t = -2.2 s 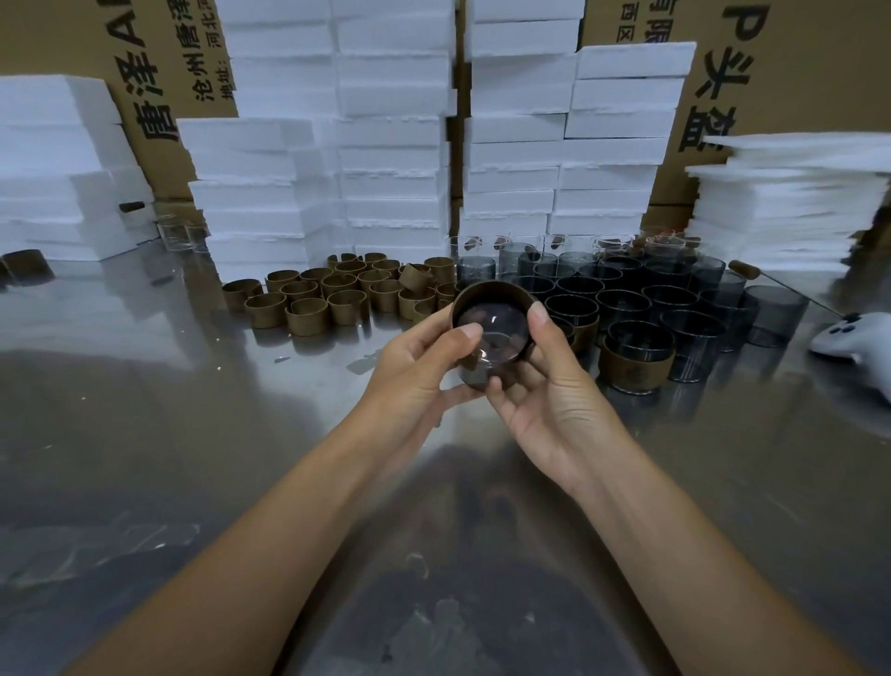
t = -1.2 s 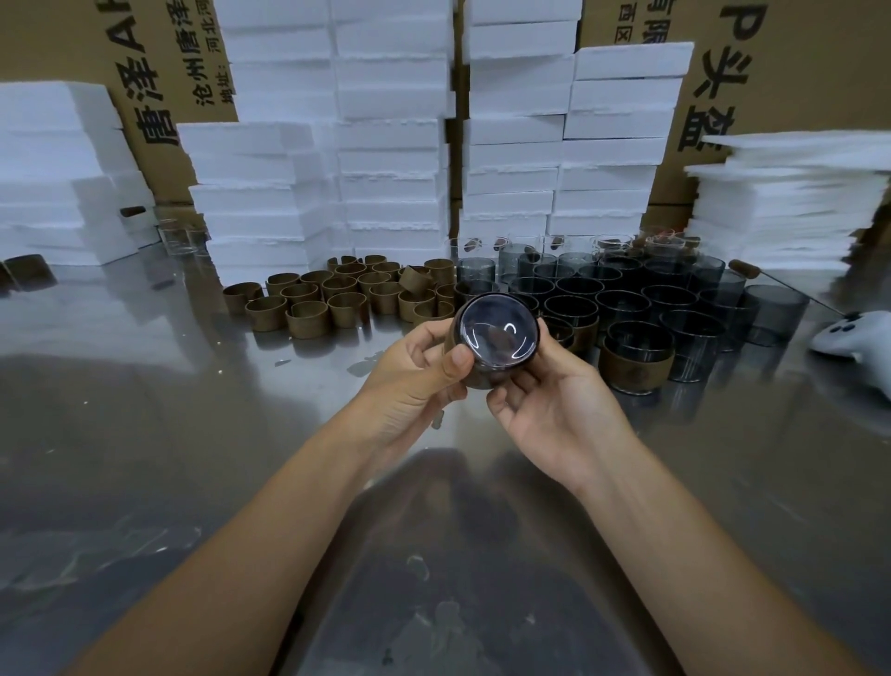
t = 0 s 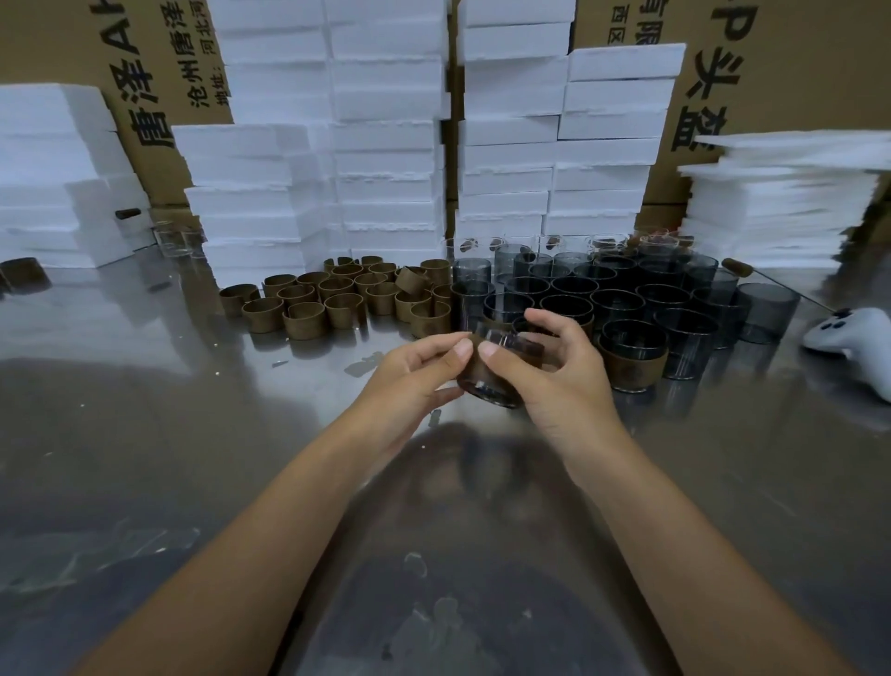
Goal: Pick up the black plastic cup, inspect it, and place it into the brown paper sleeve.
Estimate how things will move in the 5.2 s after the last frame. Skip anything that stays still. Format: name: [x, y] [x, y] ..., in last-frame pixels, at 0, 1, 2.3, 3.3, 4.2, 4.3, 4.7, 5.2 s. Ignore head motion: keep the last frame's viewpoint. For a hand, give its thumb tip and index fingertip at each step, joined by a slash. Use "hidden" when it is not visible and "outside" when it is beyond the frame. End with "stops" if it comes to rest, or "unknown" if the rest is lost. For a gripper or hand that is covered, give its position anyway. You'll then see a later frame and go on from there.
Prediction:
dark translucent plastic cup: [501, 362] [565, 352] [570, 347] stops
brown paper sleeve: [497, 374] [555, 365] [572, 361] stops
dark translucent plastic cup: [686, 343] [686, 343] [717, 359] [498, 357] [480, 364] [478, 364] [478, 374] [484, 378]
left hand: [470, 349]/[482, 337] [439, 344]/[456, 332] [416, 348]/[430, 332] [459, 342]/[479, 330] [450, 334]/[469, 315] [450, 340]/[469, 312] [465, 348]/[478, 316] [472, 343]/[508, 340]
right hand: [482, 343]/[521, 303] [552, 357]/[573, 316] [673, 366]/[716, 354] [463, 358]/[503, 325] [449, 379]/[473, 329] [442, 384]/[471, 327] [437, 397]/[458, 336] [443, 387]/[459, 347]

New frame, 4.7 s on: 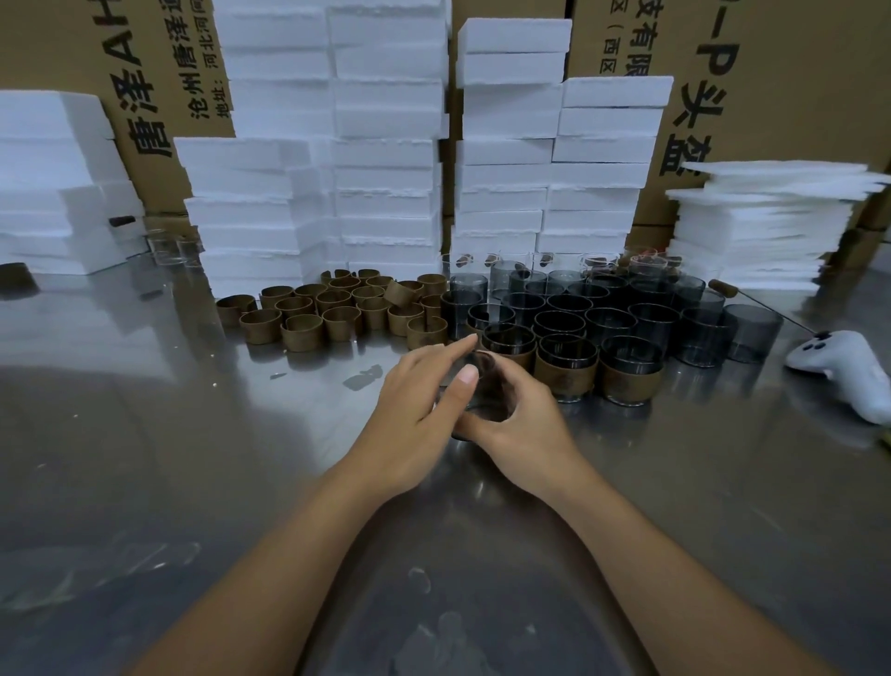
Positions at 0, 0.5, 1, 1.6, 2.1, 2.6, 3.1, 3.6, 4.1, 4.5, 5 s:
dark translucent plastic cup: [483, 390] [490, 393] [496, 382] [487, 388] [499, 383] [480, 379] [454, 369] [478, 374] [478, 369] stops
left hand: [468, 364]/[479, 333] [477, 360]/[511, 358] [455, 363]/[472, 347] [471, 360]/[486, 333] [477, 362]/[502, 343] [488, 376]/[460, 326] [474, 370]/[453, 343] [501, 394]/[475, 344] [495, 398]/[477, 340] stops
right hand: [439, 412]/[459, 352] [445, 402]/[459, 362] [462, 381]/[480, 351] [438, 408]/[458, 349] [459, 384]/[475, 353] [454, 396]/[473, 342] [474, 409]/[479, 340] [509, 363]/[482, 367] [505, 356]/[454, 365] [503, 356]/[463, 385] [506, 352]/[486, 340]

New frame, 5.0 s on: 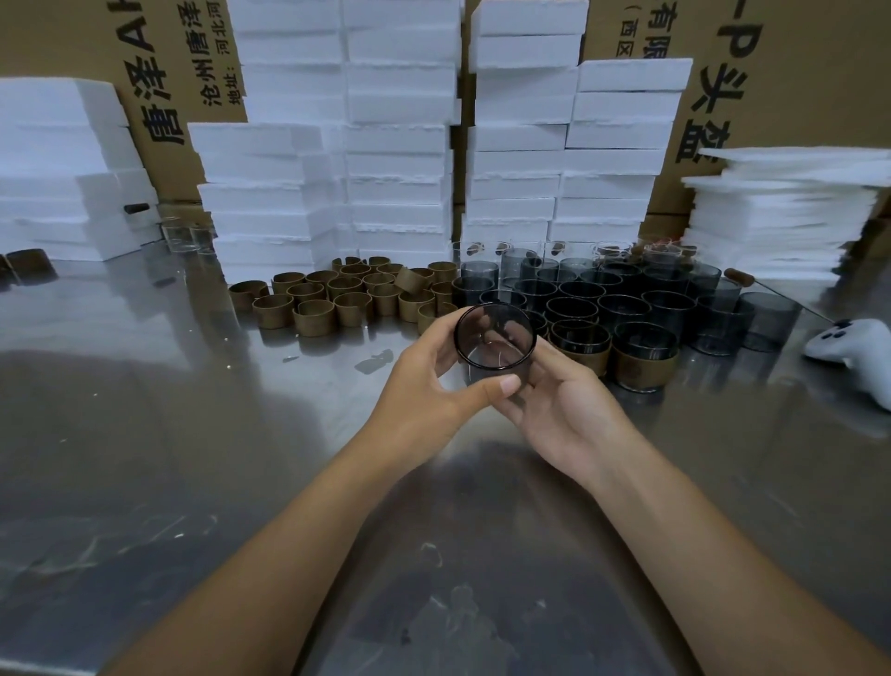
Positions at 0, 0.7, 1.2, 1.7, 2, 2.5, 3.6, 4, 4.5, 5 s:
dark translucent plastic cup: [496, 347] [493, 340] [488, 345] [490, 349] [468, 348] [475, 351] [470, 336] [483, 334] [489, 341] [493, 338]
left hand: [508, 385]/[492, 316] [508, 365]/[492, 308] [503, 371]/[485, 307] [506, 372]/[491, 312] [480, 333]/[472, 322] [484, 326]/[496, 337] [458, 312]/[493, 324] [456, 314]/[479, 327] [475, 342]/[474, 333] [473, 336]/[497, 333]
right hand: [518, 335]/[499, 322] [524, 323]/[459, 332] [521, 334]/[456, 377] [518, 346]/[482, 351] [485, 333]/[463, 337] [482, 336]/[463, 343] [499, 335]/[477, 329] [495, 334]/[470, 324] [492, 342]/[487, 325] [527, 325]/[505, 325]

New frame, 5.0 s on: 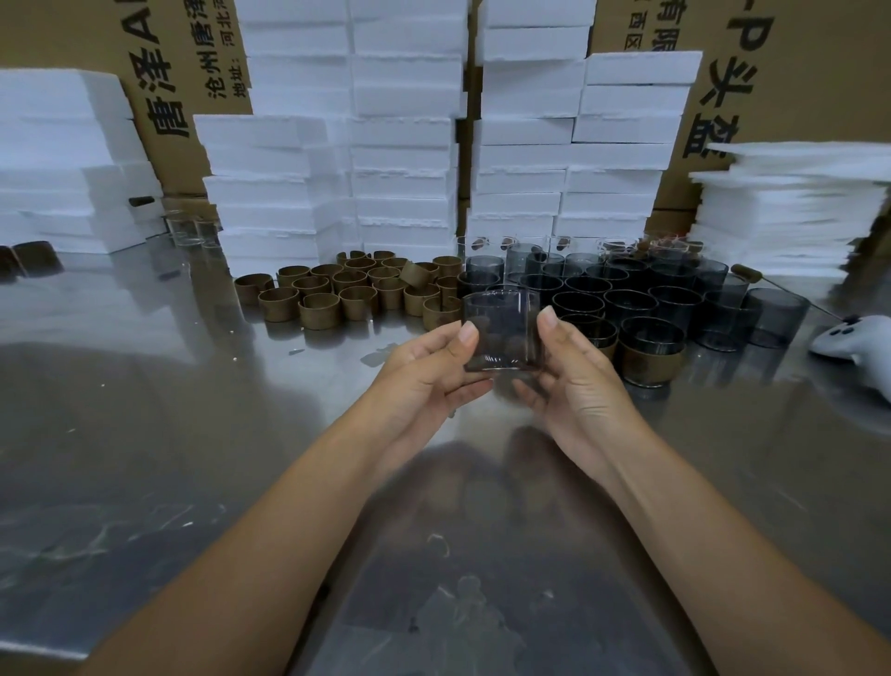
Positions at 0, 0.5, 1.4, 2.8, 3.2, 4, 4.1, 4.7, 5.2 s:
dark translucent plastic cup: [501, 330] [506, 331] [498, 335] [506, 341] [479, 326] [508, 320] [506, 323] [507, 327] [507, 334]
brown paper sleeve: [441, 311] [441, 311] [441, 311] [441, 311] [441, 311] [441, 311] [441, 311] [455, 306] [443, 281]
left hand: [481, 328]/[505, 326] [478, 330]/[483, 325] [485, 327]/[509, 338] [514, 373]/[494, 334] [488, 327]/[478, 336] [447, 317]/[468, 327] [438, 328]/[442, 322] [460, 326]/[453, 302] [439, 303]/[436, 312]
right hand: [536, 317]/[512, 318] [523, 314]/[484, 324] [520, 313]/[472, 332] [532, 315]/[495, 339] [505, 327]/[479, 336] [519, 321]/[503, 341] [516, 321]/[501, 338] [520, 319]/[505, 338] [522, 314]/[501, 337]

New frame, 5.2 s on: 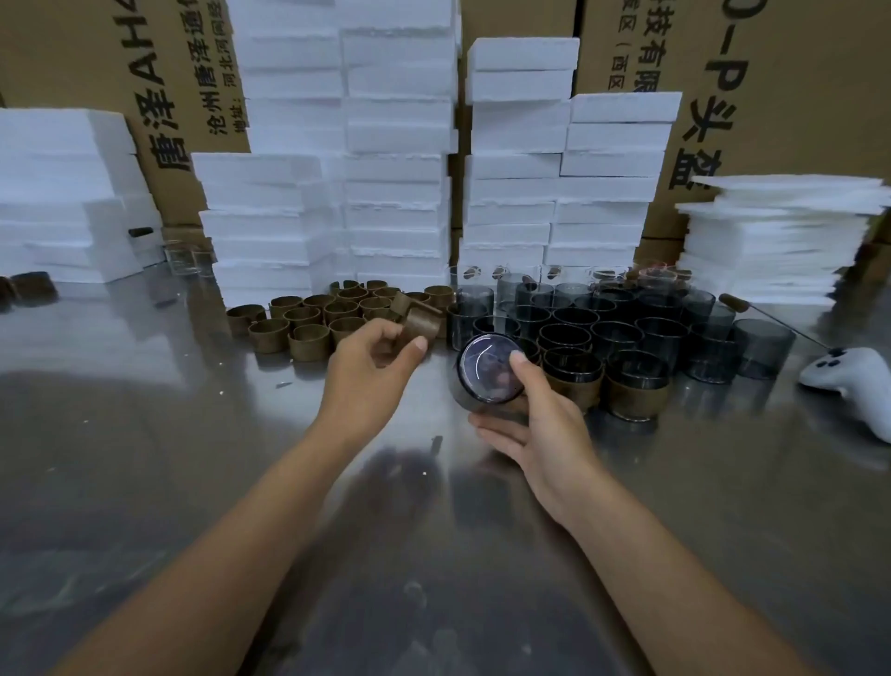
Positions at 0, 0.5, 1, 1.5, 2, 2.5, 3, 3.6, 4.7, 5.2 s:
dark translucent plastic cup: [490, 371] [477, 398] [481, 406] [486, 416] [477, 415] [487, 398] [475, 392] [473, 389] [473, 374] [474, 371]
brown paper sleeve: [420, 323] [455, 342] [471, 364] [484, 378] [477, 376] [482, 372] [470, 368] [472, 372] [469, 399] [466, 396]
left hand: [423, 339]/[419, 348] [458, 349]/[451, 365] [487, 390]/[466, 317] [492, 409]/[482, 329] [486, 406]/[476, 328] [478, 369]/[489, 364] [453, 353]/[484, 364] [448, 349]/[477, 354] [450, 371]/[470, 371] [452, 368]/[459, 347]
right hand: [505, 351]/[484, 373] [486, 360]/[469, 380] [510, 347]/[478, 374] [536, 335]/[474, 374] [488, 367]/[470, 378] [490, 364]/[476, 350] [486, 364]/[476, 342] [495, 364]/[475, 352] [509, 349]/[481, 368] [502, 355]/[468, 366]

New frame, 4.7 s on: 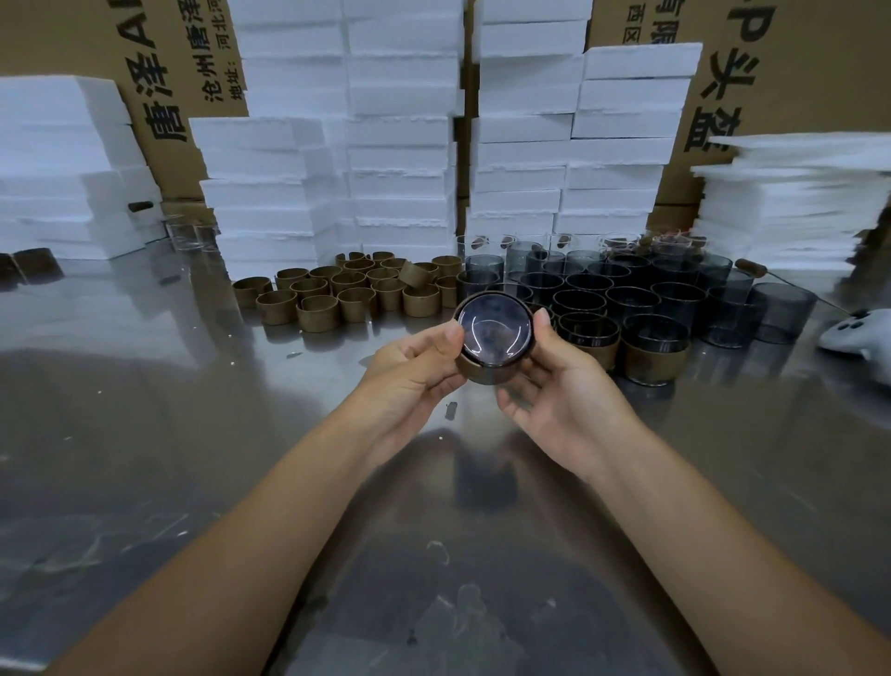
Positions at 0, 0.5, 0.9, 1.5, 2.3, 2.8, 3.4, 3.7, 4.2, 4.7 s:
dark translucent plastic cup: [493, 332] [493, 329] [502, 339] [505, 358] [513, 345] [522, 332] [531, 326] stops
brown paper sleeve: [490, 357] [486, 355] [496, 322] [502, 367] [501, 356] [514, 344] [531, 339] stops
dark translucent plastic cup: [633, 302] [633, 302] [633, 302] [633, 302] [633, 302] [633, 302] [627, 302] [630, 302] [526, 254] [462, 336]
left hand: [469, 330]/[487, 333] [472, 325]/[474, 310] [483, 343]/[471, 300] [473, 344]/[480, 329] [452, 334]/[462, 322] [454, 336]/[466, 325] [452, 334]/[466, 322] [451, 335]/[463, 322] [448, 313]/[452, 311] [461, 331]/[459, 313]
right hand: [526, 311]/[497, 331] [518, 317]/[484, 330] [526, 310]/[487, 312] [481, 350]/[517, 311] [509, 353]/[531, 307] [510, 334]/[534, 295] [623, 309]/[637, 314] [616, 299]/[636, 313] [524, 260]/[535, 254] [457, 336]/[484, 289]

